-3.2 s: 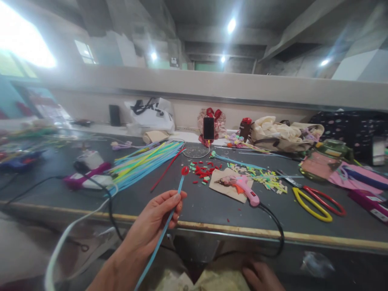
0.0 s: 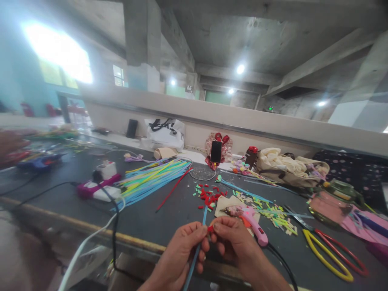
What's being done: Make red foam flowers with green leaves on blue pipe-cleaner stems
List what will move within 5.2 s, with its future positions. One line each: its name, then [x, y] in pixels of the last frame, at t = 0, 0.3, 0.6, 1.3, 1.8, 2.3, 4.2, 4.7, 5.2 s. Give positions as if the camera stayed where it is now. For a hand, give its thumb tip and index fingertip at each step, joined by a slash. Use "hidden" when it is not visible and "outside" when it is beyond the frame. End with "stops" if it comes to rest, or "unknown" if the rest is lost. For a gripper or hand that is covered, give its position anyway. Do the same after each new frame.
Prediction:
blue pipe-cleaner stem with red flower head: [203, 225] [205, 225] [210, 228] [219, 239] [220, 241] [220, 241] [219, 241] [219, 249] [208, 218]
small red foam petal: [210, 230] [210, 232] [222, 230] [233, 224] [231, 228] [231, 229] hidden hidden hidden
left hand: [209, 225]/[208, 240] [210, 230]/[206, 243] [213, 234]/[209, 249] [218, 248]/[215, 264] stops
right hand: [214, 224]/[212, 233] [216, 233]/[212, 232] [226, 229]/[226, 234] [236, 223]/[232, 229] [234, 229]/[230, 232] [233, 230]/[229, 233] [232, 239]/[223, 227] [227, 251]/[217, 218] [221, 252]/[218, 248]

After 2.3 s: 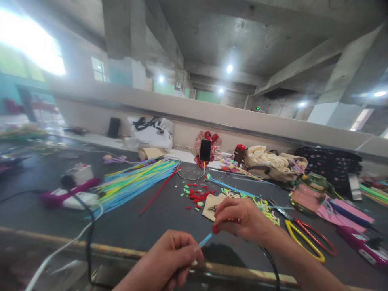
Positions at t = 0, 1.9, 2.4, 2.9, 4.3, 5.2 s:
blue pipe-cleaner stem with red flower head: [205, 241] [203, 242] [202, 249] [193, 219] [213, 241] [216, 250]
right hand: [218, 228]/[214, 232] [216, 238]/[207, 227] [211, 251]/[201, 218] [204, 253]/[203, 248] [229, 251]/[221, 219] [218, 257]/[215, 247]

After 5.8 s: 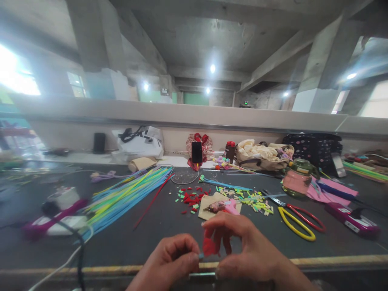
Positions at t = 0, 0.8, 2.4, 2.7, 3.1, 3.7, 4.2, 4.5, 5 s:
blue pipe-cleaner stem with red flower head: [205, 252] [204, 254] [161, 217] [161, 221] stops
left hand: [202, 255]/[198, 265] [205, 257]/[199, 267] [162, 223]/[158, 224] [161, 223]/[160, 226] stops
right hand: [215, 278]/[203, 232] [206, 259]/[200, 252] [263, 231]/[274, 250] [255, 242]/[257, 248] [255, 242]/[259, 252] [254, 243]/[257, 253] [237, 219]/[236, 212] [223, 221]/[222, 225] [218, 219]/[217, 223]

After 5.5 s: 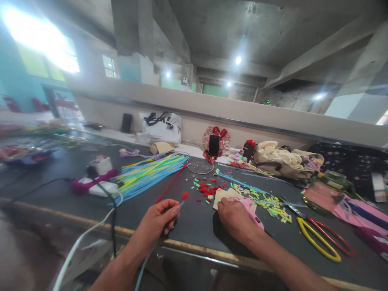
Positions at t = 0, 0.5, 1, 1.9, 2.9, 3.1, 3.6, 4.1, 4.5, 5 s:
pink hot glue gun: [246, 206] [233, 216] [228, 215] [224, 208] [218, 213] [218, 213] [234, 207] [235, 202] stops
brown cardboard mat: [230, 202] [216, 215] [213, 214] [216, 215] [207, 212] [207, 211] [229, 199] [233, 194] stops
right hand: [226, 212]/[224, 214] [210, 236]/[208, 238] [202, 233]/[199, 234] [189, 219]/[192, 219] [223, 200]/[224, 199] [219, 200]/[219, 197] [239, 195]/[240, 192] [246, 182]/[247, 181] [259, 191]/[255, 191] [250, 215]/[243, 215]

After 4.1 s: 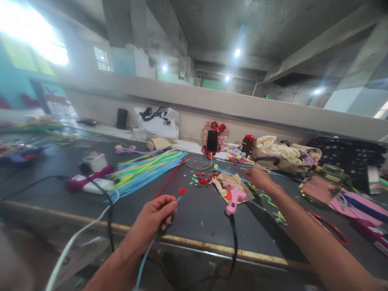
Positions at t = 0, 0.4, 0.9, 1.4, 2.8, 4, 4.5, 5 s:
blue pipe-cleaner stem with red flower head: [178, 200] [178, 200] [179, 199] [178, 199] [180, 195] [210, 228] [205, 225] [197, 218]
pink hot glue gun: [234, 196] [234, 196] [234, 195] [233, 195] [253, 204] stops
brown cardboard mat: [232, 189] [232, 189] [232, 188] [232, 187] [248, 196] stops
right hand: [244, 177]/[245, 176] [257, 185]/[253, 185] [248, 209]/[241, 209] [244, 203]/[240, 204] [280, 216]/[276, 216] [209, 245]/[203, 224] [206, 247]/[198, 212] [214, 220]/[207, 205]

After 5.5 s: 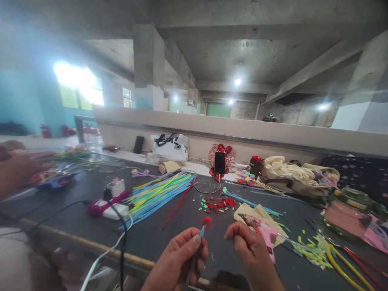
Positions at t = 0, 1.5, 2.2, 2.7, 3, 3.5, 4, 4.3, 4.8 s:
blue pipe-cleaner stem with red flower head: [202, 232] [207, 247] [207, 246] [214, 239] [214, 232] [205, 227] [214, 239] [221, 247] [219, 247]
left hand: [205, 237]/[203, 244] [211, 249]/[214, 239] [213, 246]/[215, 242] [209, 240]/[209, 228] [217, 237]/[213, 229] [208, 233]/[205, 233] [212, 244]/[209, 251] [216, 251]/[216, 261] [217, 252]/[219, 254]
right hand: [233, 238]/[227, 242] [206, 253]/[207, 257] [208, 250]/[209, 260] [213, 242]/[210, 247] [217, 235]/[213, 236] [228, 233]/[227, 242] [224, 253]/[220, 220] [225, 256]/[219, 237] [220, 255]/[219, 245]

